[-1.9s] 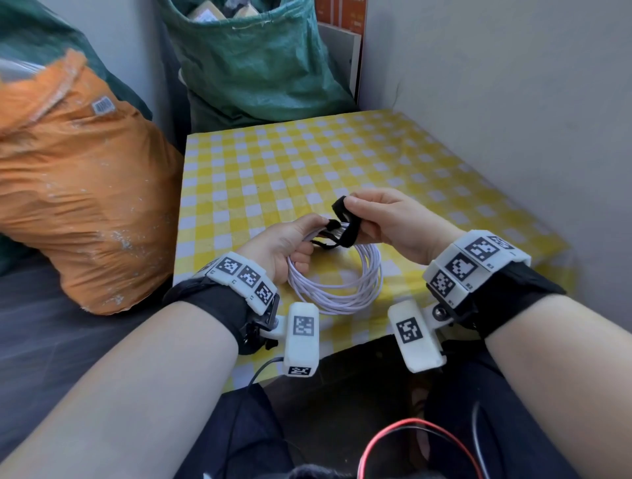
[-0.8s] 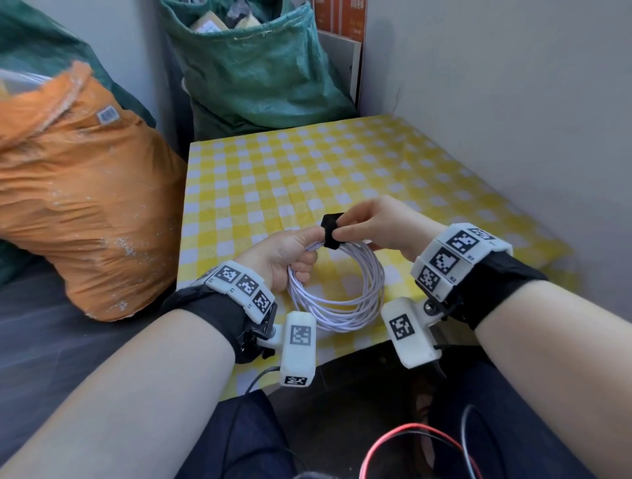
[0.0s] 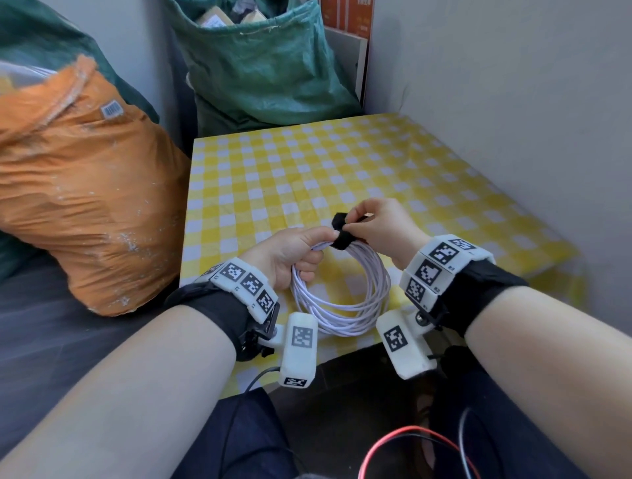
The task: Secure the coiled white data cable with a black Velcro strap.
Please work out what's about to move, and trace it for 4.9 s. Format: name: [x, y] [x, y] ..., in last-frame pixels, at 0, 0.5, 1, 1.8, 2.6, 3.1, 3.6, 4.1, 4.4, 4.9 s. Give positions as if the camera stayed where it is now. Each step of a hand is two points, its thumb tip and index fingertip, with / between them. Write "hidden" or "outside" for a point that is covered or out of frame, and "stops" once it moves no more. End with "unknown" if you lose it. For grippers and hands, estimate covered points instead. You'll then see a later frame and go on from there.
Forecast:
coiled white data cable: [342, 296] [342, 289] [347, 281] [349, 267] [352, 273] [347, 273] [354, 266] [353, 264] [348, 262] [345, 268]
black Velcro strap: [342, 232] [337, 233] [345, 226] [346, 226] [325, 211] [333, 211] [336, 211] [341, 211] [340, 217] [354, 225]
left hand: [336, 237]/[321, 242] [333, 224]/[332, 234] [338, 209]/[340, 230] [341, 240]/[352, 192] [320, 194]/[330, 201] [329, 236]/[323, 243] [303, 180]/[303, 176] [332, 229]/[351, 196] [359, 213]/[352, 182] [342, 213]/[350, 197]
right hand: [345, 225]/[346, 224] [336, 219]/[332, 243] [334, 213]/[336, 229] [354, 198]/[346, 217] [341, 200]/[338, 215] [340, 206]/[337, 213] [349, 203]/[347, 211] [351, 198]/[344, 205] [348, 190]/[341, 202] [347, 199]/[336, 212]

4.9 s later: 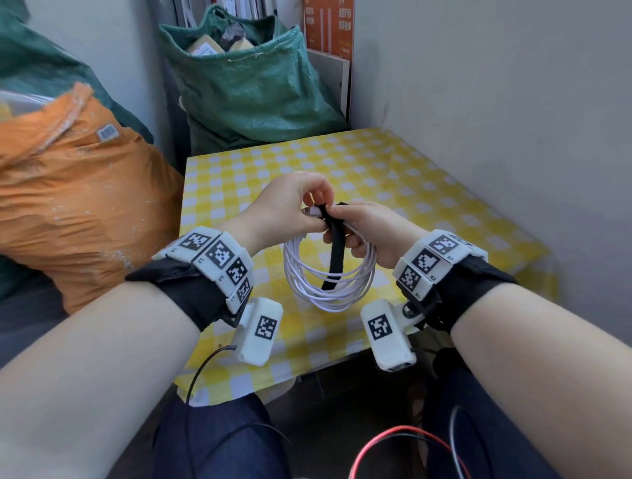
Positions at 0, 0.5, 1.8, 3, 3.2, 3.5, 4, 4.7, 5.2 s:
coiled white data cable: [329, 273] [331, 271] [336, 273] [333, 261] [335, 259] [335, 260] [332, 255] [324, 253] [322, 252]
black Velcro strap: [336, 232] [341, 220] [325, 214] [327, 203] [326, 206] [328, 210] [332, 204] [312, 183] [319, 189]
left hand: [324, 222]/[330, 206] [323, 203]/[328, 201] [312, 176]/[323, 184] [312, 221]/[323, 220] [305, 192]/[309, 188] [310, 217]/[333, 203] [331, 195]/[332, 194] [299, 200]/[305, 203] [321, 205]/[328, 215]
right hand: [328, 209]/[319, 220] [332, 213]/[333, 220] [322, 224]/[328, 220] [325, 182]/[319, 196] [327, 190]/[327, 200] [330, 186]/[341, 207] [340, 177]/[344, 196] [327, 173]/[316, 189] [327, 179]/[309, 191]

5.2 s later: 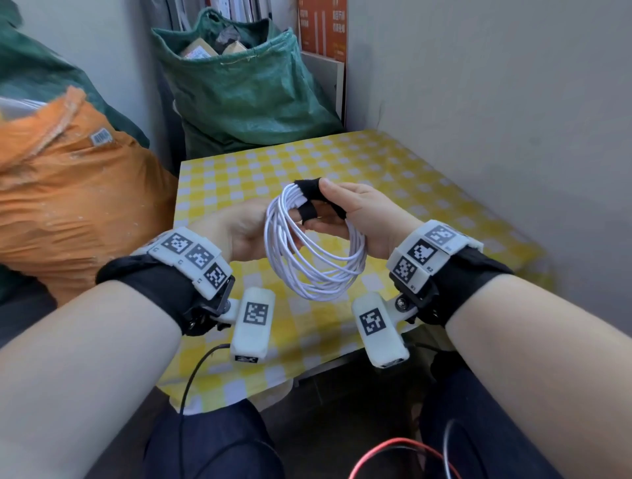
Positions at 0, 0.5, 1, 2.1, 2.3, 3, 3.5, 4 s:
coiled white data cable: [314, 257] [315, 263] [331, 258] [315, 257] [313, 257] [307, 250] [293, 213] [287, 210]
black Velcro strap: [310, 194] [318, 206] [314, 199] [303, 189] [302, 190] [295, 193] [286, 173] [282, 188]
left hand: [312, 209]/[319, 220] [301, 220]/[325, 209] [303, 187]/[305, 178] [300, 195]/[305, 197] [299, 196]/[302, 199] [291, 183]/[304, 199] [270, 192]/[277, 194] [262, 186]/[263, 189]
right hand: [318, 183]/[300, 195] [325, 187]/[312, 205] [332, 193]/[334, 203] [322, 181]/[316, 196] [320, 182]/[319, 197] [305, 189]/[299, 184] [301, 175]/[309, 172] [304, 185]/[307, 176]

